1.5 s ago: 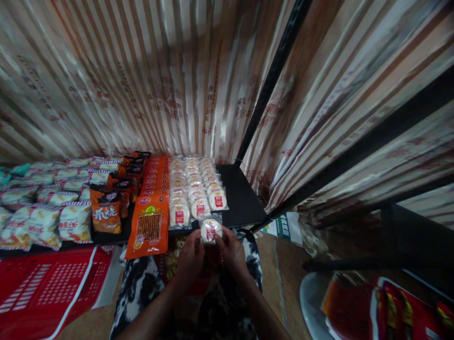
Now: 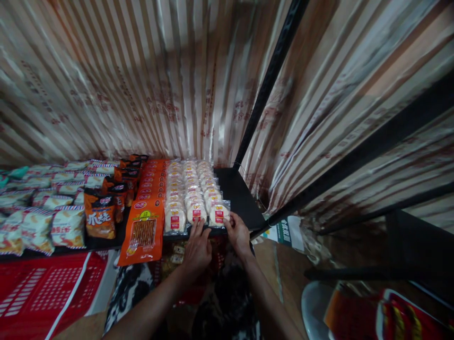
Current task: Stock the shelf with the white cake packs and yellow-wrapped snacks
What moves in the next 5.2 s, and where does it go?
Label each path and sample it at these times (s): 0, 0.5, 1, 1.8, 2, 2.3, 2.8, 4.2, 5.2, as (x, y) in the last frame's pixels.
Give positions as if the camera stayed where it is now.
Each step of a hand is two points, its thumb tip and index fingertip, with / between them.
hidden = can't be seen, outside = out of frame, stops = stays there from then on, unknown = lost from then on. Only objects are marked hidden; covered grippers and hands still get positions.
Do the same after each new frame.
left hand: (205, 242)/(211, 230) (203, 242)/(209, 231) (202, 241)/(208, 232) (202, 240)/(208, 232) (201, 241)/(208, 232) (202, 240)/(208, 232) (202, 240)/(208, 232) (188, 241)/(187, 224) (200, 224)/(205, 211)
right hand: (226, 219)/(227, 213) (226, 216)/(226, 211) (215, 220)/(224, 206) stops

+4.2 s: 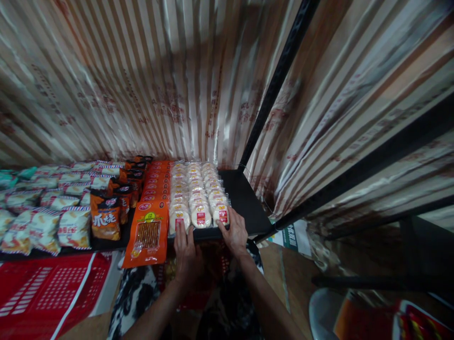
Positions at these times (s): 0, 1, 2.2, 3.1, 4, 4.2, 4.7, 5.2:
left hand: (193, 245)/(192, 227) (205, 228)/(210, 214) (211, 233)/(219, 218) (215, 233)/(218, 218) (215, 233)/(218, 218) (215, 233)/(219, 217) (215, 232)/(217, 218) (207, 240)/(205, 224)
right hand: (222, 220)/(228, 207) (221, 221)/(228, 208) (223, 217)/(229, 205) (223, 209)/(228, 199) (222, 211)/(230, 199) (220, 212)/(227, 200) (221, 222)/(222, 210) (221, 221)/(223, 209)

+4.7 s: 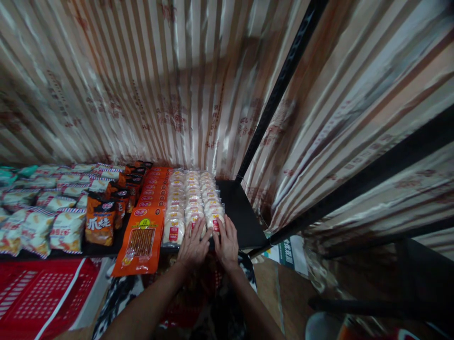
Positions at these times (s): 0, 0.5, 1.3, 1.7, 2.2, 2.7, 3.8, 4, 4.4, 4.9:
left hand: (209, 243)/(212, 228) (201, 250)/(199, 234) (187, 252)/(185, 235) (186, 250)/(185, 234) (185, 250)/(184, 233) (185, 255)/(184, 236) (189, 243)/(194, 228) (194, 234)/(201, 220) (196, 231)/(203, 218) (201, 232)/(203, 219)
right hand: (216, 232)/(218, 220) (216, 232)/(218, 220) (215, 232)/(218, 219) (216, 232)/(218, 220) (215, 232)/(218, 218) (203, 243)/(200, 229) (219, 223)/(225, 209) (215, 219)/(217, 206) (211, 218)/(211, 206) (212, 218)/(211, 205)

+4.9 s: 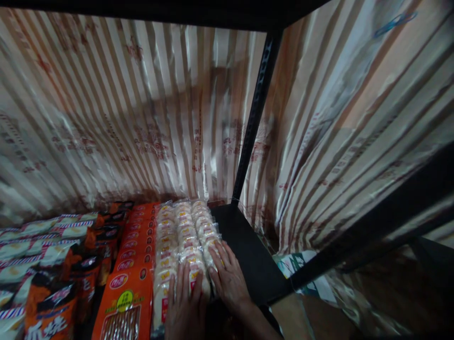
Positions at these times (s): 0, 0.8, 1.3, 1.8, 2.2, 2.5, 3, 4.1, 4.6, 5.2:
white cake pack with red label: (216, 263) (216, 260) (215, 266) (223, 279) stops
left hand: (203, 295)/(202, 274) (205, 295)/(202, 275) (199, 297)/(202, 275) (199, 301)/(205, 279) outside/(183, 310) outside/(178, 313) outside/(175, 309) outside/(177, 310) outside/(184, 317) outside/(187, 323)
right hand: (213, 269)/(210, 249) (213, 269)/(209, 249) (214, 269)/(211, 249) (225, 299)/(219, 275) (223, 302)/(218, 279) (222, 302)/(217, 279) (217, 311)/(210, 286) (223, 300)/(219, 277) stops

